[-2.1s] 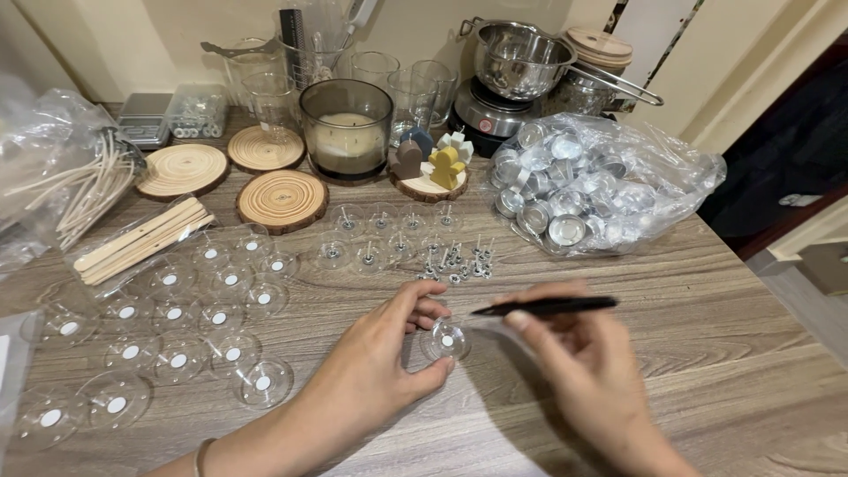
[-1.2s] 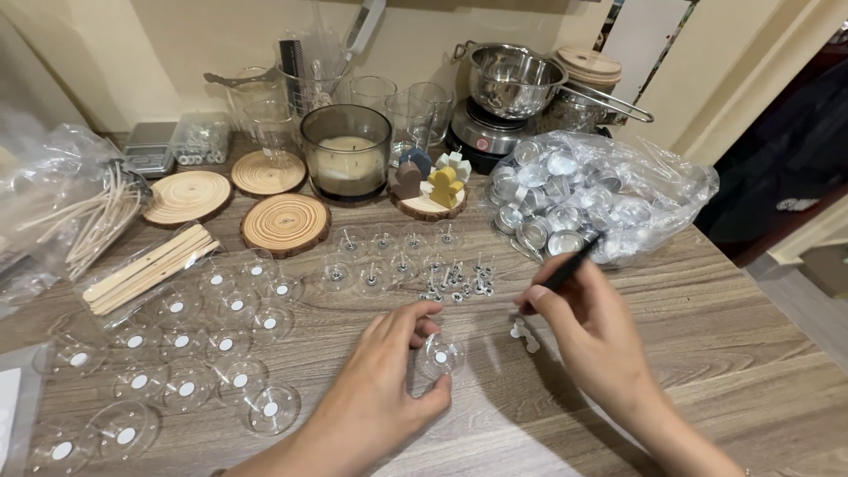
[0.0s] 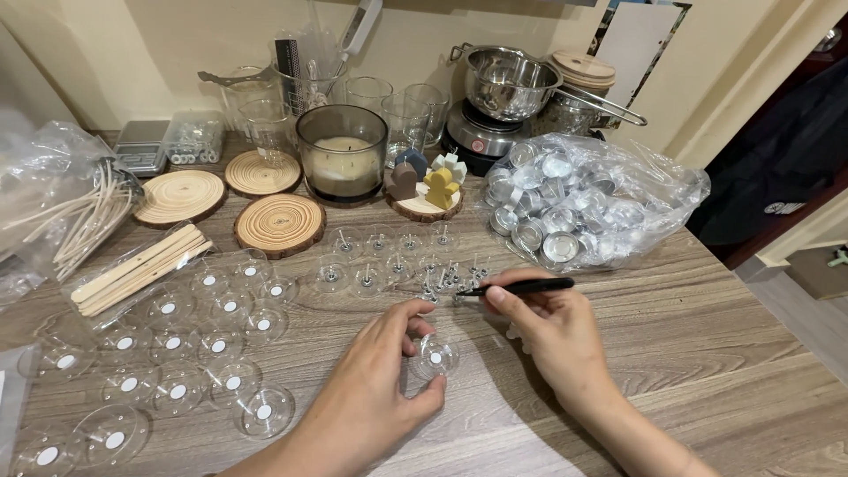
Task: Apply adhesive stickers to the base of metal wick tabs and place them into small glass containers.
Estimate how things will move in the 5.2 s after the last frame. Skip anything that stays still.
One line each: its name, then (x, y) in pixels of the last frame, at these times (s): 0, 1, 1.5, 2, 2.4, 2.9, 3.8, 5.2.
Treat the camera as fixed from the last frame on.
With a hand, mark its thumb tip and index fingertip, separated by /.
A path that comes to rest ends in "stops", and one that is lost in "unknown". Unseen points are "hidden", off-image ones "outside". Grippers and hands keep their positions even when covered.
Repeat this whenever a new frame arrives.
black tweezers: (517, 288) (502, 357) (501, 354) (497, 347) (501, 351) (497, 347) (500, 333) (559, 322)
clear tealight cup: (435, 358) (438, 359) (437, 358) (436, 358) (437, 360) (435, 357) (434, 357) (333, 284)
metal wick tab with wick: (458, 297) (439, 357) (438, 357) (437, 358) (439, 359) (437, 357) (437, 357) (333, 285)
left hand: (446, 384)/(427, 304) (437, 386)/(430, 304) (439, 385)/(430, 303) (439, 386)/(430, 303) (438, 389)/(429, 306) (441, 386)/(430, 303) (439, 385)/(429, 304) (263, 400)/(286, 369)
right hand: (496, 296)/(489, 285) (481, 374)/(473, 359) (481, 373)/(473, 353) (473, 367)/(464, 350) (477, 368)/(470, 345) (472, 366)/(464, 347) (479, 353)/(478, 339) (533, 335)/(537, 319)

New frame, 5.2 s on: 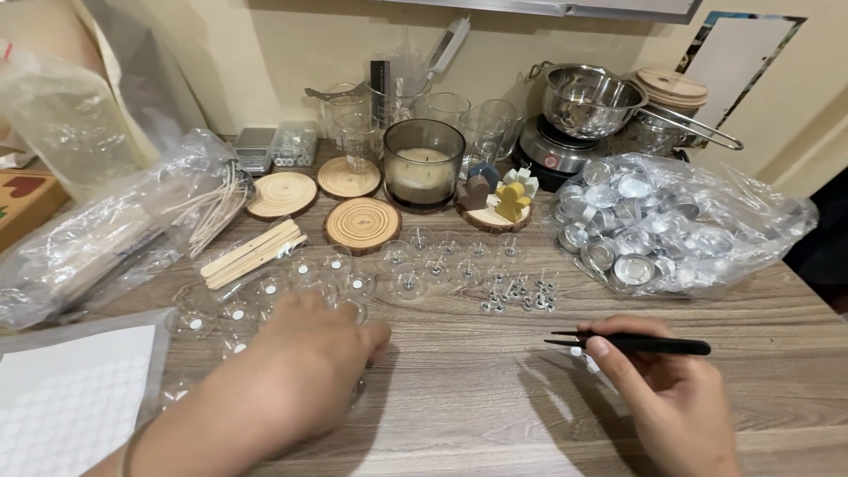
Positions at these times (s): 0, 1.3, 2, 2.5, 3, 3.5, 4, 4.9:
black tweezers: (629, 342) (565, 371) (565, 370) (564, 367) (566, 367) (567, 363) (559, 371) (632, 323)
white sticker backing: hidden (511, 354) (511, 354) (511, 357) (514, 359) (512, 358) (508, 359) (576, 332)
left hand: (350, 373)/(367, 350) (504, 392)/(501, 331) (503, 391)/(500, 327) (504, 393)/(499, 329) (503, 394)/(501, 330) (502, 392)/(499, 330) (502, 392)/(500, 327) (499, 384)/(493, 320)
right hand: (600, 351)/(605, 336) (545, 386)/(536, 367) (544, 386)/(532, 365) (544, 384)/(534, 366) (545, 383)/(531, 360) (544, 375)/(533, 356) (535, 383)/(530, 364) (607, 344)/(605, 332)

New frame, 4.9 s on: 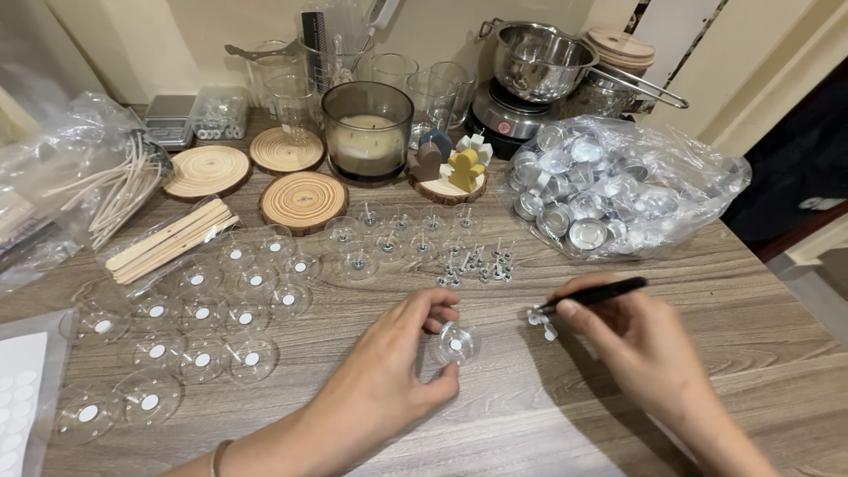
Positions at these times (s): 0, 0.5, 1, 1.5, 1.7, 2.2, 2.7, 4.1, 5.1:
black tweezers: (590, 295) (564, 284) (555, 297) (582, 265) (552, 270) (494, 281) (494, 278) (509, 353) (513, 355)
clear tealight cup: (456, 344) (450, 350) (450, 353) (437, 342) (434, 343) (434, 342) (436, 344) (444, 350) (443, 351)
metal wick tab with wick: hidden hidden (444, 283) (444, 283) (444, 283) (445, 284) (444, 284) (446, 350) (447, 351)
white sticker backing: (534, 314) (512, 313) stops
left hand: (458, 372)/(450, 304) (453, 378)/(449, 305) (456, 384)/(453, 308) (444, 373)/(434, 292) (446, 375)/(423, 288) (451, 371)/(426, 284) (454, 372)/(429, 303) (455, 380)/(440, 292) (454, 379)/(440, 294)
right hand: (566, 319)/(564, 306) (546, 293)/(541, 280) (532, 315)/(526, 294) (570, 274)/(543, 258) (529, 288)/(512, 266) (464, 296)/(466, 277) (462, 292)/(466, 279) (478, 369)/(472, 347) (482, 367)/(478, 349)

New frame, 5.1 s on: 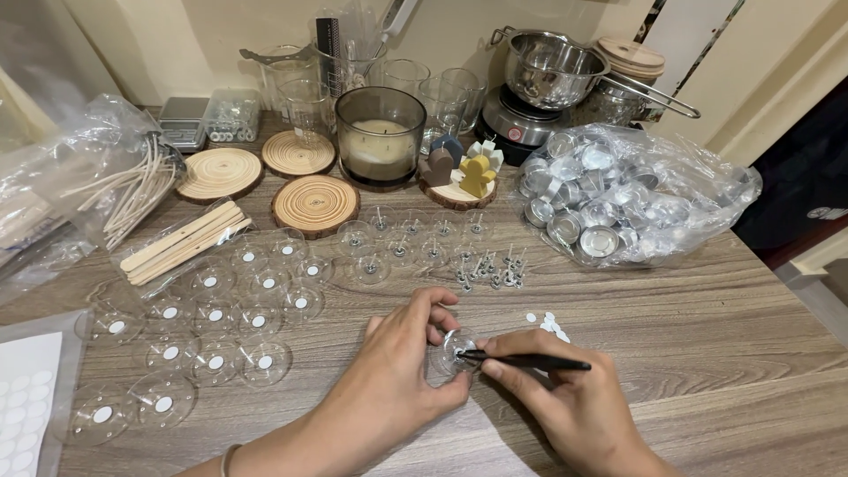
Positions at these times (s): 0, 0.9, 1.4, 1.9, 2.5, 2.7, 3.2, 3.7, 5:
black tweezers: (526, 360) (526, 364) (525, 358) (520, 350) (521, 350) (523, 346) (556, 333) (576, 325) (538, 347)
clear tealight cup: (456, 355) (456, 358) (457, 353) (455, 353) (453, 356) (453, 356) (427, 328) hidden (411, 274)
clear tealight cup: (301, 302) (301, 302) (301, 302) (301, 302) (301, 302) (301, 302) (301, 302) (301, 302) (471, 372)
metal wick tab with wick: (460, 355) (460, 357) (460, 355) (459, 355) (457, 356) (456, 355) (428, 328) hidden (411, 275)
left hand: (468, 383)/(453, 298) (465, 387)/(454, 302) (465, 385)/(450, 302) (465, 382)/(452, 301) (465, 388)/(449, 304) (466, 387)/(451, 302) (448, 355)/(426, 279) (408, 290)/(401, 226) (472, 410)/(459, 345)
right hand: (495, 372)/(491, 354) (494, 375)/(491, 356) (495, 375)/(491, 347) (489, 369)/(484, 342) (489, 369)/(487, 343) (492, 362)/(485, 344) (519, 350)/(512, 326) (534, 336)/(531, 311) (509, 374)/(505, 351)

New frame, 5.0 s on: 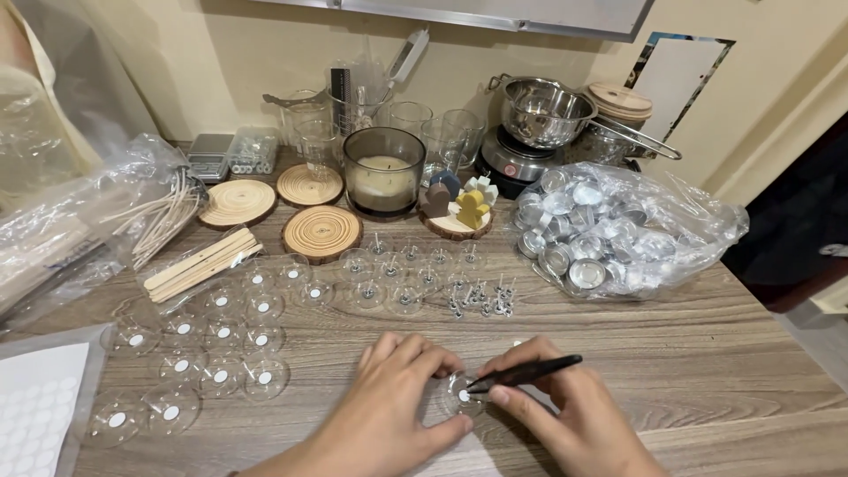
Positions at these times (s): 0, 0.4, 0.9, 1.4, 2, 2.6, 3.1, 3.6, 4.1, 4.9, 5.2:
black tweezers: (525, 372) (515, 382) (521, 374) (519, 374) (520, 371) (515, 379) (521, 366) (579, 340) (601, 332) stops
clear tealight cup: (462, 395) (462, 392) (461, 393) (464, 390) (461, 390) (459, 388) (455, 392) (457, 382) (462, 368) stops
clear tealight cup: (314, 293) (314, 293) (314, 293) (314, 293) (314, 293) (314, 293) (314, 293) (314, 293) (314, 293) (417, 394) (425, 385)
left hand: (460, 431)/(451, 368) (468, 430)/(457, 367) (468, 429)/(455, 372) (471, 425)/(457, 368) (469, 425)/(455, 369) (467, 424)/(456, 367) (470, 423)/(449, 372) (460, 416)/(452, 355) (267, 315)/(270, 291) (413, 426)/(417, 378) (425, 421)/(425, 355)
right hand: (496, 397)/(493, 375) (488, 405)/(484, 386) (490, 396)/(487, 381) (491, 394)/(486, 379) (490, 391)/(486, 378) (486, 400)/(484, 382) (491, 384)/(488, 373) (553, 354)/(557, 339) (579, 349)/(577, 330) (585, 341)/(576, 326) (581, 342)/(575, 326)

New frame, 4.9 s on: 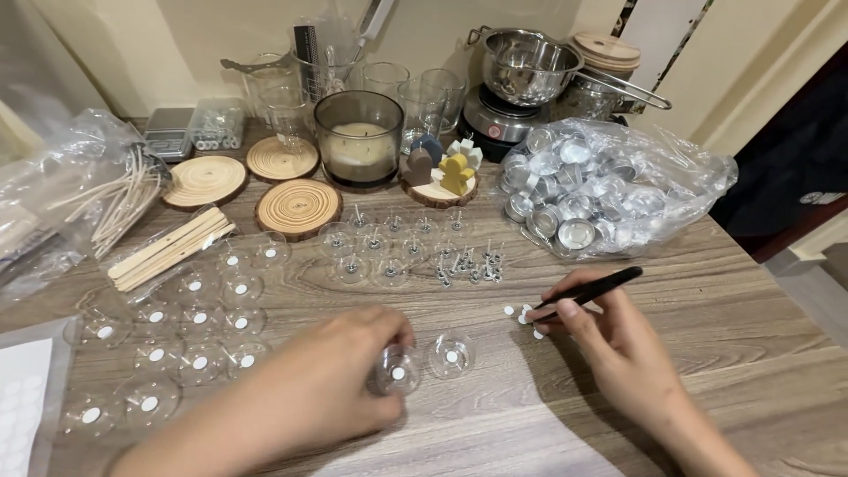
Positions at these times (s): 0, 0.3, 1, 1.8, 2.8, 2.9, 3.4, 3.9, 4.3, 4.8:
black tweezers: (584, 291) (586, 291) (567, 312) (492, 380) (493, 376) (490, 378) (500, 366) (492, 376) (500, 361) (568, 296)
clear tealight cup: (396, 371) (405, 362) (403, 364) (431, 382) (433, 381) (432, 382) (430, 380) (430, 379) (430, 375) (399, 329)
left hand: (394, 404)/(396, 355) (406, 398)/(405, 332) (412, 400)/(398, 339) (435, 418)/(432, 358) (438, 418)/(433, 358) (437, 418)/(432, 355) (436, 414)/(431, 356) (435, 414)/(430, 356) (434, 410)/(428, 355) (411, 361)/(386, 273)
right hand: (566, 305)/(557, 291) (563, 306)/(556, 291) (538, 333)/(534, 310) (465, 406)/(461, 373) (466, 401)/(463, 373) (463, 402)/(459, 374) (471, 384)/(471, 369) (462, 397)/(463, 371) (473, 379)/(471, 360) (538, 311)/(546, 305)

